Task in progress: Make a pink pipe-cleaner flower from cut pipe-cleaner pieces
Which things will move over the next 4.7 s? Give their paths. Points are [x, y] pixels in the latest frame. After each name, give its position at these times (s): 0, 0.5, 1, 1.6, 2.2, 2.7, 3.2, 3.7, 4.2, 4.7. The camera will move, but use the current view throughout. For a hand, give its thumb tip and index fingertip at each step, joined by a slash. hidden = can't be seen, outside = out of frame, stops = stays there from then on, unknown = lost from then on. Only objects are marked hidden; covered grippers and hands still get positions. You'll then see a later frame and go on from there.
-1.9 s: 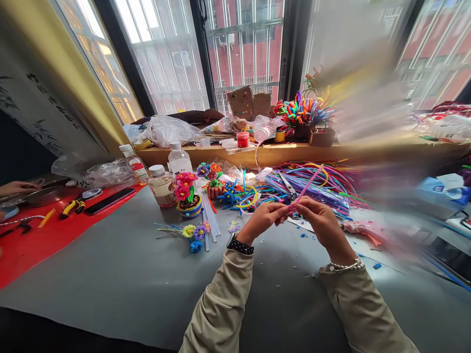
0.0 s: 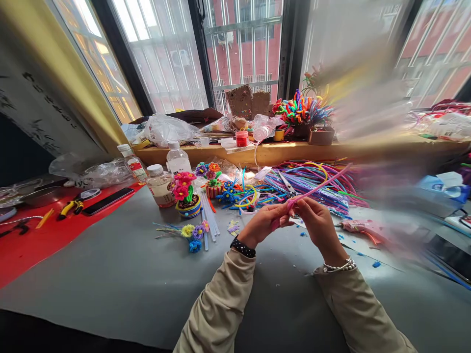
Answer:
pink pipe-cleaner bundle: [287, 208] [289, 203] [290, 209] [291, 209] [294, 201] [278, 197] [282, 206] [287, 211] [289, 207] [289, 206]
left hand: [290, 204]/[293, 216] [295, 206]/[292, 216] [292, 207]/[283, 224] [291, 207]/[284, 225] [290, 205]/[293, 208] [267, 190]/[267, 198] [289, 204]/[290, 206] [295, 214]/[295, 218] [295, 215]/[288, 218] [294, 211]/[293, 214]
right hand: [297, 202]/[289, 203] [296, 202]/[291, 201] [294, 206]/[292, 209] [295, 206]/[293, 208] [306, 199]/[305, 197] [307, 194]/[292, 200] [286, 208]/[282, 214] [291, 204]/[288, 209] [286, 208]/[290, 213] [290, 206]/[287, 210]

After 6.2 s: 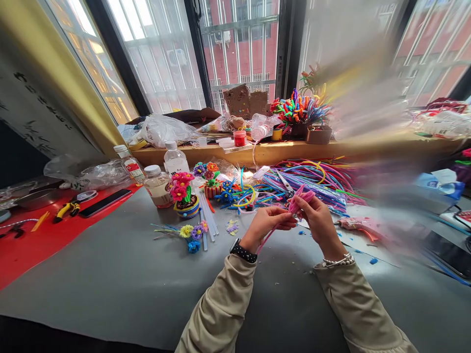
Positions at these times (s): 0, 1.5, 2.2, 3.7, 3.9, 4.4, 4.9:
pink pipe-cleaner bundle: [295, 204] [286, 202] [285, 205] [284, 205] [288, 206] [294, 210] [275, 207]
left hand: [295, 214]/[295, 215] [289, 208]/[287, 207] [287, 208]/[282, 208] [292, 214]/[293, 216] [294, 220]/[294, 221] [293, 218]/[295, 223] [279, 199]/[289, 198]
right hand: [296, 198]/[295, 199] [290, 202]/[289, 202] [288, 204]/[289, 206] [289, 206]/[285, 208] [287, 208]/[289, 216] [296, 201]/[295, 208] [282, 206]/[280, 207]

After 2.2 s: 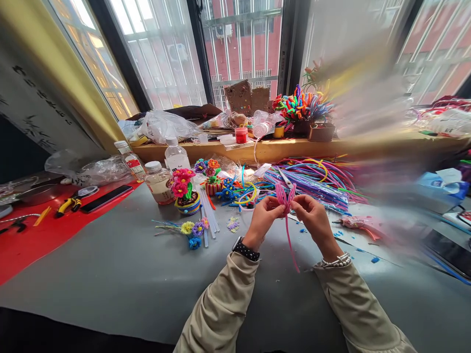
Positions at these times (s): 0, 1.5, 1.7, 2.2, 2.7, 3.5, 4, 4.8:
pink pipe-cleaner bundle: [286, 203] [286, 202] [290, 204] [296, 207] [276, 204] [272, 210] [270, 211] [293, 208]
left hand: [289, 206]/[283, 206] [294, 212]/[294, 214] [296, 218]/[296, 219] [295, 216]/[297, 221] [281, 197]/[290, 196] [276, 196]/[286, 202] [278, 198]/[275, 212] [291, 212]/[293, 224]
right hand: [290, 202]/[290, 204] [290, 204]/[287, 206] [289, 206]/[290, 214] [298, 198]/[296, 206] [284, 204]/[281, 204] [273, 220]/[269, 227] [295, 205]/[281, 219] [304, 193]/[297, 198]

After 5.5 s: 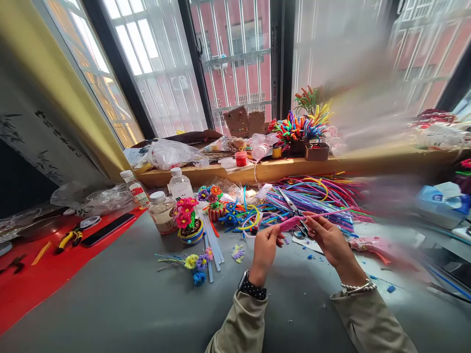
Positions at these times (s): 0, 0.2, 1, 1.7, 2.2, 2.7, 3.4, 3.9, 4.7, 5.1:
pink pipe-cleaner bundle: [290, 225] [283, 216] [279, 214] [270, 209] [266, 206] [258, 201] [253, 188] [263, 192] [278, 205] [279, 205]
black-handled scissors: [294, 209] [294, 209] [295, 214] [296, 214] [303, 210] [327, 216] [306, 224] [293, 239] stops
left hand: [281, 225]/[287, 232] [274, 221]/[277, 223] [270, 220]/[271, 221] [263, 218]/[262, 217] [259, 217]/[259, 216] [252, 214]/[250, 214] [248, 197]/[244, 198] [256, 201]/[253, 203] [271, 209]/[268, 210] [272, 209]/[268, 210]
right hand: [308, 218]/[303, 215] [305, 221]/[306, 219] [299, 220]/[308, 216] [298, 225]/[302, 223] [302, 219]/[303, 220] [312, 220]/[312, 219] [304, 244]/[301, 244] [300, 260]/[295, 259] [300, 265]/[295, 265] [300, 264]/[294, 262]

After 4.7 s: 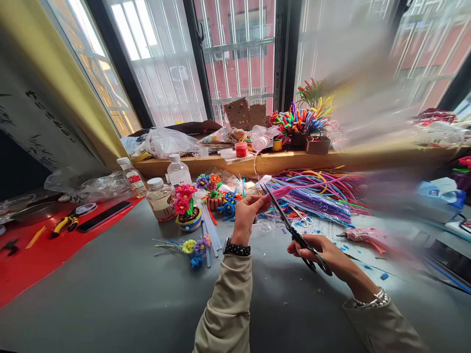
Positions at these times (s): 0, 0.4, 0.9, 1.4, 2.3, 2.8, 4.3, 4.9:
pink pipe-cleaner bundle: [277, 194] [278, 194] [278, 193] [280, 193] [283, 196] [285, 196] [288, 243] [288, 243]
black-handled scissors: [289, 227] [288, 226] [289, 226] [290, 225] [289, 227] [291, 228] [294, 221] [295, 203]
left hand: [270, 197]/[267, 198] [271, 197]/[267, 199] [270, 196]/[266, 200] [272, 197]/[268, 200] [274, 200]/[269, 203] [275, 201]/[268, 205] [278, 205]/[273, 209] [289, 252]/[285, 253]
right hand: [297, 251]/[292, 252] [296, 250]/[291, 250] [298, 249]/[291, 248] [299, 249]/[297, 250] [302, 255]/[303, 254] [302, 257]/[303, 255] [297, 245]/[306, 249] [291, 214]/[292, 218]

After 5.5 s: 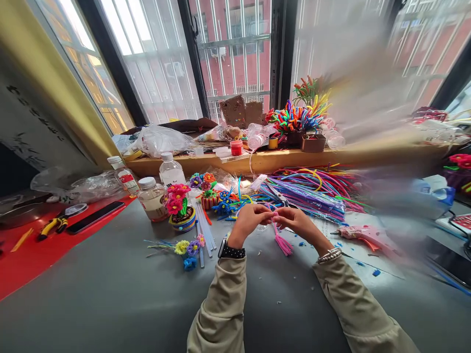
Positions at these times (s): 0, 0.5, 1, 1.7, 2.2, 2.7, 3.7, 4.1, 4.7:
pink pipe-cleaner bundle: [282, 242] [282, 242] [282, 242] [285, 201] [273, 205] [274, 208] [281, 209] [286, 207] [305, 200]
left hand: [278, 215]/[275, 218] [275, 215]/[273, 218] [281, 230]/[285, 230] [284, 207]/[284, 205] [282, 202]/[284, 204] [285, 206]/[286, 212] [285, 207]/[282, 204] [281, 203]/[279, 203] [291, 215]/[289, 218]
right hand: [274, 217]/[271, 217] [271, 222]/[269, 215] [292, 206]/[291, 208] [296, 208]/[286, 208] [280, 219]/[279, 225] [281, 219]/[279, 224] [282, 216]/[282, 223] [284, 213]/[285, 218] [301, 202]/[300, 206]

